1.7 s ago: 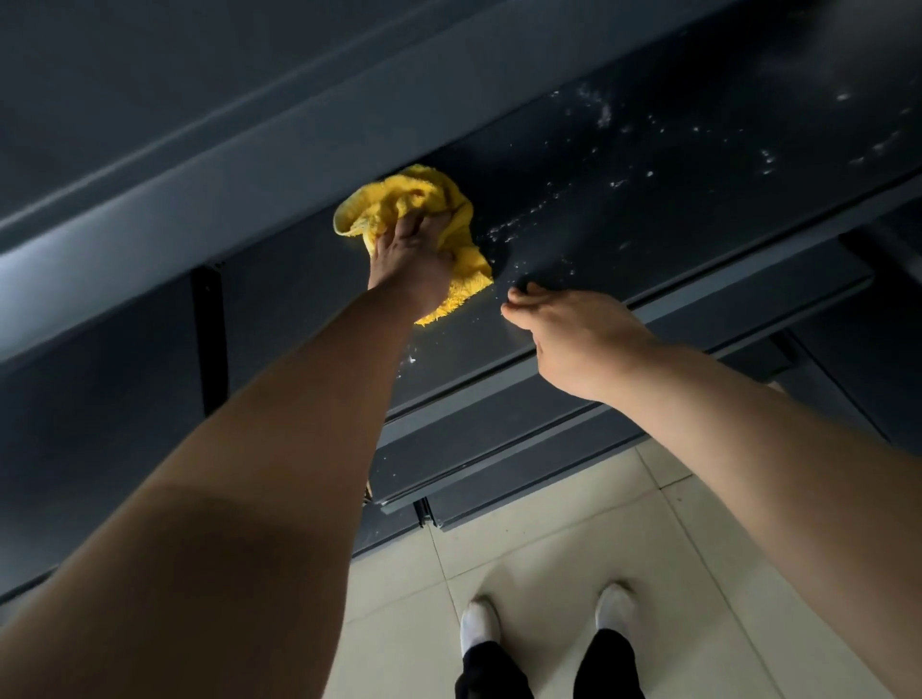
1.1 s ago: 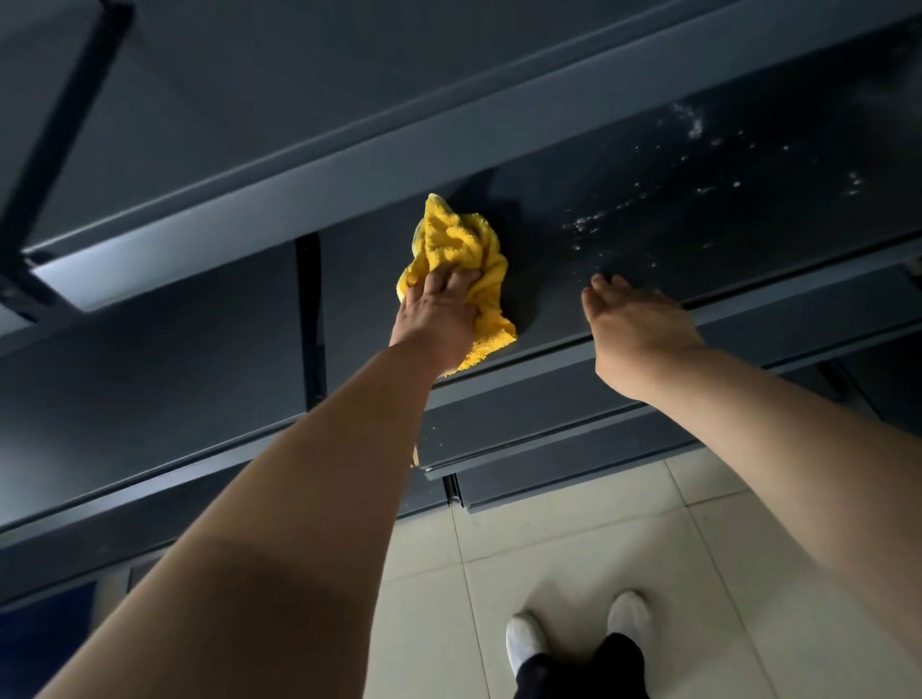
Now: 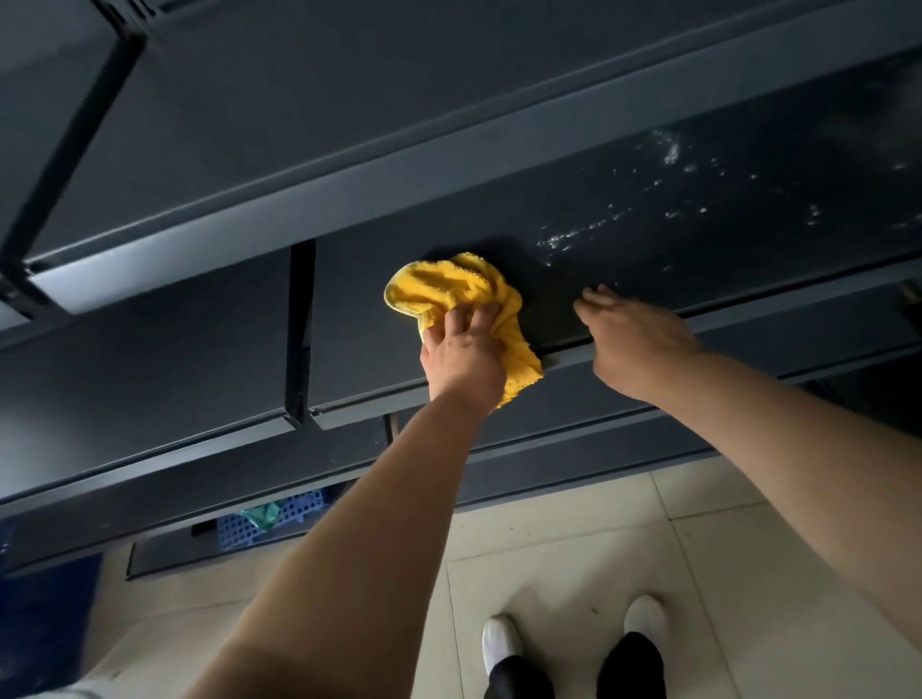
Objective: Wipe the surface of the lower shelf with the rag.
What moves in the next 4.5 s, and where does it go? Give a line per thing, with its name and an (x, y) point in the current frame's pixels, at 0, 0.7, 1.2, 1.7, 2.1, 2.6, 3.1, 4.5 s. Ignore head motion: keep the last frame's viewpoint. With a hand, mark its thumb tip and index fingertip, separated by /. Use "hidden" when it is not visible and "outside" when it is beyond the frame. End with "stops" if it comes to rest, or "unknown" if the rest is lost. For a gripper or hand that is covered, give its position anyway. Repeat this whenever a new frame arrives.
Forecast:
yellow rag: (464, 314) (554, 288) (505, 285) (404, 309) (370, 294) (370, 242) (543, 192) (653, 162)
left hand: (487, 337)/(487, 294) (557, 276)/(524, 236) (426, 309)/(428, 298) (326, 344)/(333, 311) (308, 356)/(328, 319) (339, 311)/(361, 281) (470, 277)/(488, 248) (507, 243)/(514, 217)
right hand: (606, 338)/(577, 300) (676, 296)/(647, 263) (478, 298)/(508, 236) (406, 299)/(397, 248) (363, 318)/(346, 300) (377, 260)/(355, 242) (546, 209)/(523, 177) (641, 190)/(632, 150)

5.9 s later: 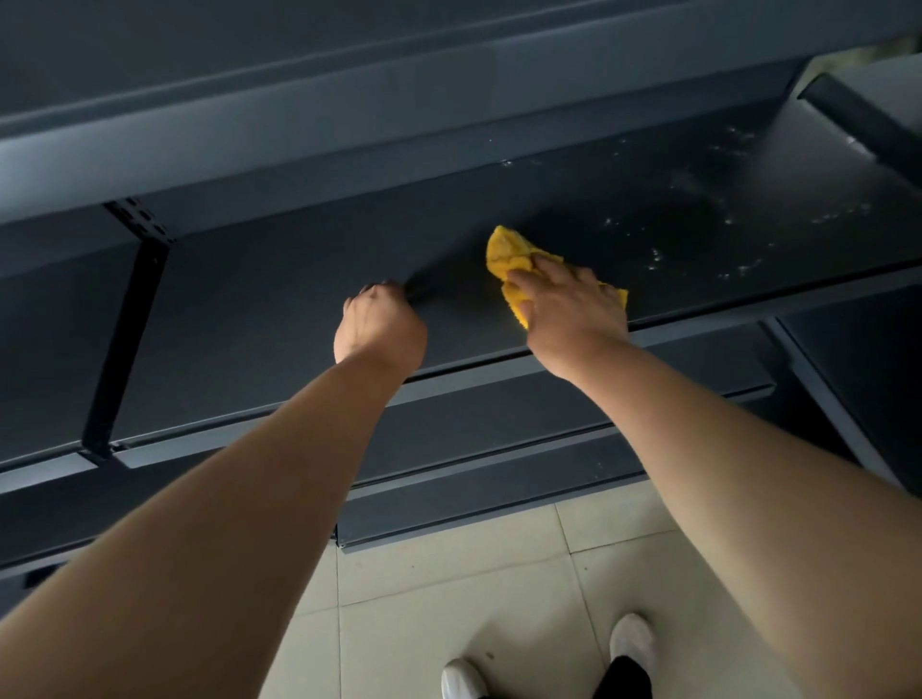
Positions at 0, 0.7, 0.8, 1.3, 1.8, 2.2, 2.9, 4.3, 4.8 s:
yellow rag: (536, 277) (576, 262) (556, 252) (507, 197) (533, 181) (608, 194) (613, 181) (829, 170) (679, 203)
left hand: (387, 319)/(402, 293) (599, 274)/(550, 240) (582, 252)/(529, 225) (548, 179)/(490, 173) (567, 168)/(523, 123) (622, 195)/(620, 141) (651, 172)/(595, 149) (832, 172)/(845, 137) (685, 204)/(678, 171)
right hand: (531, 305)/(511, 263) (694, 251)/(661, 216) (692, 249)/(658, 215) (632, 218)/(620, 210) (637, 202)/(616, 200) (700, 205)/(675, 186) (818, 214)/(798, 197) outside/(888, 219) (825, 265)/(781, 233)

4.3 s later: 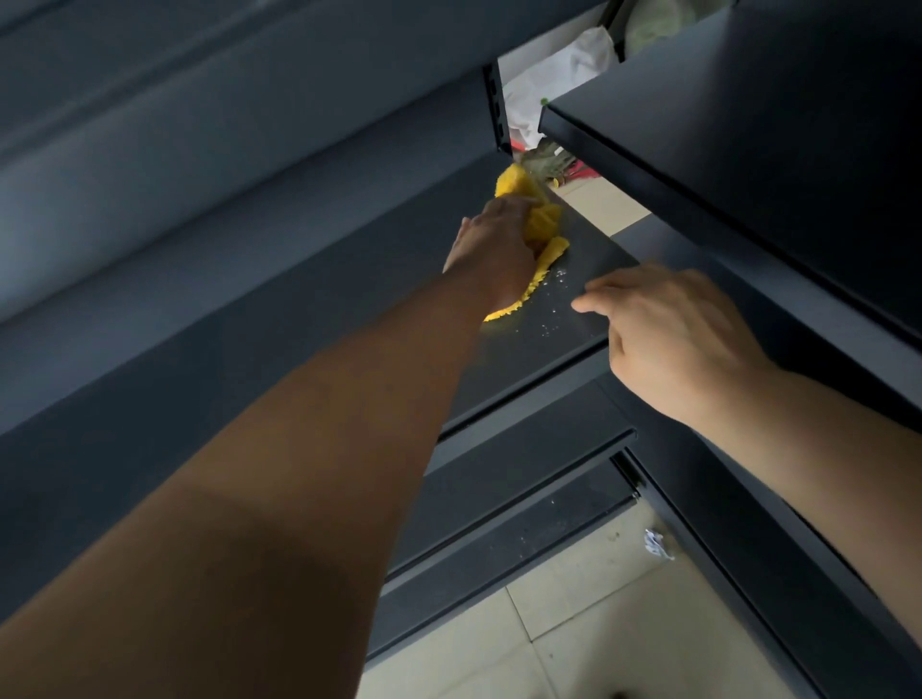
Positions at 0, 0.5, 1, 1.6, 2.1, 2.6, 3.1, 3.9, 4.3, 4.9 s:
yellow rag: (530, 233) (381, 317) (271, 405) (496, 301) (620, 262) (532, 332) (278, 419) outside outside (61, 603)
left hand: (528, 238)/(535, 194) (378, 323)/(373, 282) (284, 423)/(256, 386) (525, 319)/(480, 277) (628, 280)/(626, 220) (523, 372)/(526, 306) (297, 444)/(270, 400) (13, 613)/outside outside (22, 559)/(45, 510)
right hand: (623, 316)/(574, 291) (492, 384)/(447, 351) (493, 440)/(473, 433) (697, 369)/(665, 325) (761, 356)/(720, 308) (628, 384)/(603, 333) (390, 466)/(360, 413) (141, 602)/(112, 558) (141, 592)/(118, 551) (208, 547)/(191, 509)

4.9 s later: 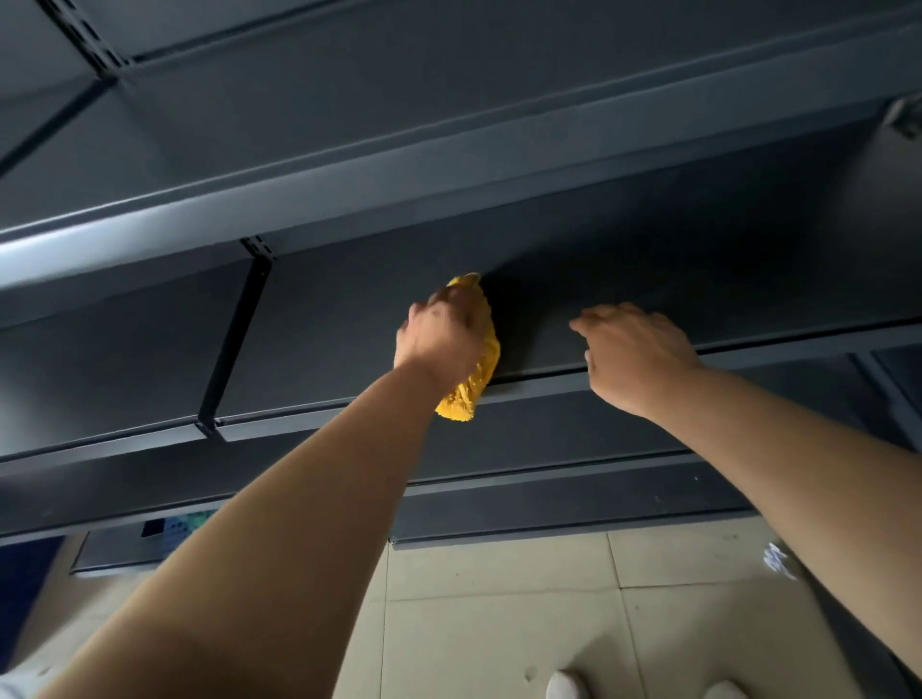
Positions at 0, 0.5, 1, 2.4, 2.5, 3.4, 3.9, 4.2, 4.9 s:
yellow rag: (471, 350) (571, 281) (752, 202) (319, 277) (294, 285) (321, 373) (519, 349) (633, 373) (698, 467)
left hand: (472, 307)/(474, 284) (594, 306)/(595, 271) (776, 231)/(785, 198) (337, 295)/(331, 263) (312, 303)/(305, 272) (348, 383)/(336, 352) (535, 376)/(539, 331) (648, 354)/(661, 325) (731, 393)/(729, 377)
right hand: (597, 349)/(573, 321) (728, 336)/(697, 302) (857, 288)/(835, 264) (403, 339)/(402, 328) (387, 345)/(388, 334) (538, 396)/(520, 376) (766, 419)/(734, 384) (899, 446)/(862, 406) outside/(887, 409)

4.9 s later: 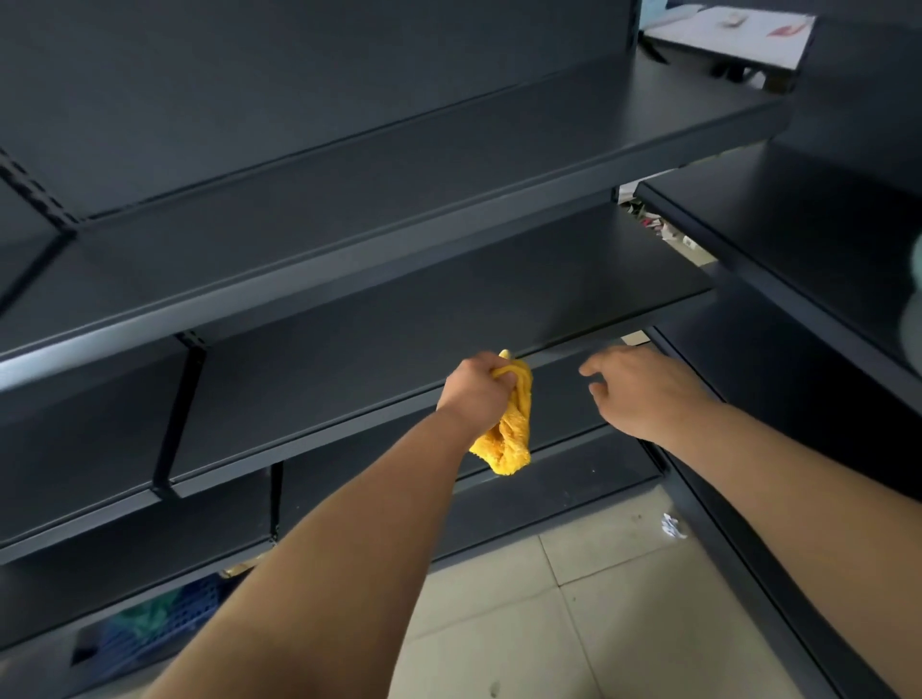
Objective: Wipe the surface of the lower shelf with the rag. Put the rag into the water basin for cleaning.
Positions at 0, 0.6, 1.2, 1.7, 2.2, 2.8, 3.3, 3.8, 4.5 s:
yellow rag: (506, 418) (324, 449) (253, 547) (462, 564) (679, 540) outside outside outside outside
left hand: (509, 369)/(513, 363) (267, 377)/(277, 379) (248, 450)/(265, 453) (414, 568)/(430, 483) (605, 448)/(613, 448) outside outside outside outside
right hand: (594, 374)/(577, 361) (333, 433)/(350, 428) (247, 576)/(287, 500) (529, 514)/(531, 520) (786, 498)/(750, 473) outside outside outside outside

